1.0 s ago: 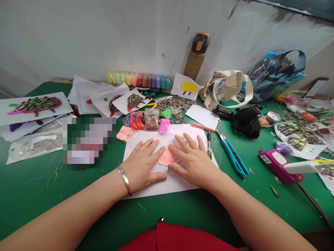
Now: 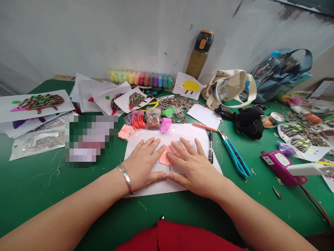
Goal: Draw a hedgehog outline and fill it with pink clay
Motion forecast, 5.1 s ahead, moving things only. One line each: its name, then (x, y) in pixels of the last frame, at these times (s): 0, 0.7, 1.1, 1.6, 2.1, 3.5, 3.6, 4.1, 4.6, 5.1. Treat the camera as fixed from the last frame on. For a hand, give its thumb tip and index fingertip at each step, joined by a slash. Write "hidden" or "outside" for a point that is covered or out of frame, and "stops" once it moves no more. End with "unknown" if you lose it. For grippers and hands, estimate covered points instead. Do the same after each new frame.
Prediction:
right hand: (170, 175)/(167, 155) (164, 166)/(164, 146) (168, 162)/(169, 145) (166, 164)/(165, 147) (172, 161)/(170, 145) (181, 162)/(178, 150) (182, 161)/(179, 149) (187, 165)/(183, 149) (186, 175)/(184, 153) (184, 174)/(182, 150)

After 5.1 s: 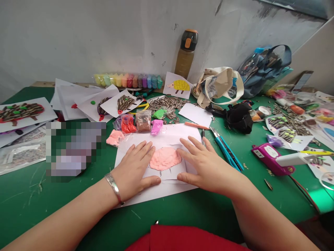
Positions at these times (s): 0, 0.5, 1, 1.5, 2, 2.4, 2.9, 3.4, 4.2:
right hand: (178, 177)/(175, 152) (179, 179)/(176, 157) (182, 164)/(180, 153) (177, 158)/(176, 139) (176, 160)/(176, 141) (175, 161)/(175, 141) (174, 160)/(174, 141) (174, 156)/(173, 140) (178, 165)/(172, 148)

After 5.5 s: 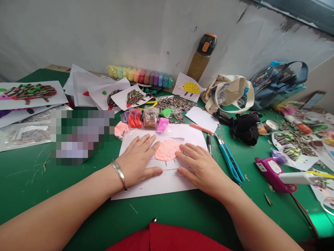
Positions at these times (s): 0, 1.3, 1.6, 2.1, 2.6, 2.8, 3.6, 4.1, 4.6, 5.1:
right hand: (180, 169)/(176, 155) (179, 172)/(173, 157) (179, 171)/(173, 157) (171, 174)/(166, 158) (170, 177)/(164, 160) (169, 179)/(162, 160) (169, 164)/(168, 144) (164, 159)/(164, 143) (169, 156)/(167, 143) (170, 157)/(169, 142)

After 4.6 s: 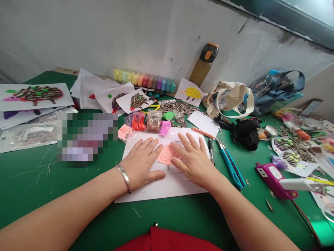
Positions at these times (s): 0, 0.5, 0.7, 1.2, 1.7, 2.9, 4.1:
right hand: (172, 159)/(170, 146) (173, 160)/(172, 145) (174, 167)/(173, 148) (178, 168)/(175, 151) (180, 162)/(177, 147) stops

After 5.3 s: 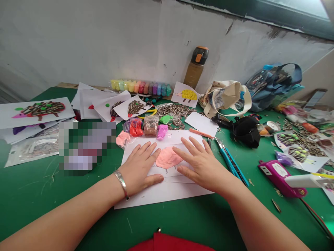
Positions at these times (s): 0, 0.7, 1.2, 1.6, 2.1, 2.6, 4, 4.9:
right hand: (179, 169)/(173, 150) (180, 172)/(174, 160) (179, 173)/(173, 162) (171, 178)/(167, 160) (165, 174)/(162, 157) (163, 177)/(161, 163) (156, 190)/(153, 161) (156, 186)/(156, 157)

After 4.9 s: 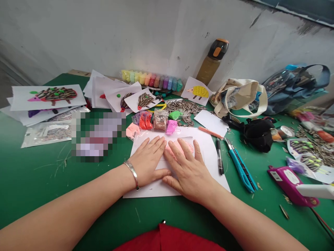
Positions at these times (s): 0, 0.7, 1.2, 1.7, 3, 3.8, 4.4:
right hand: (165, 179)/(166, 150) (167, 178)/(168, 149) (170, 183)/(167, 153) (174, 179)/(169, 153) (181, 177)/(173, 156) (177, 169)/(173, 151) (175, 164)/(172, 148)

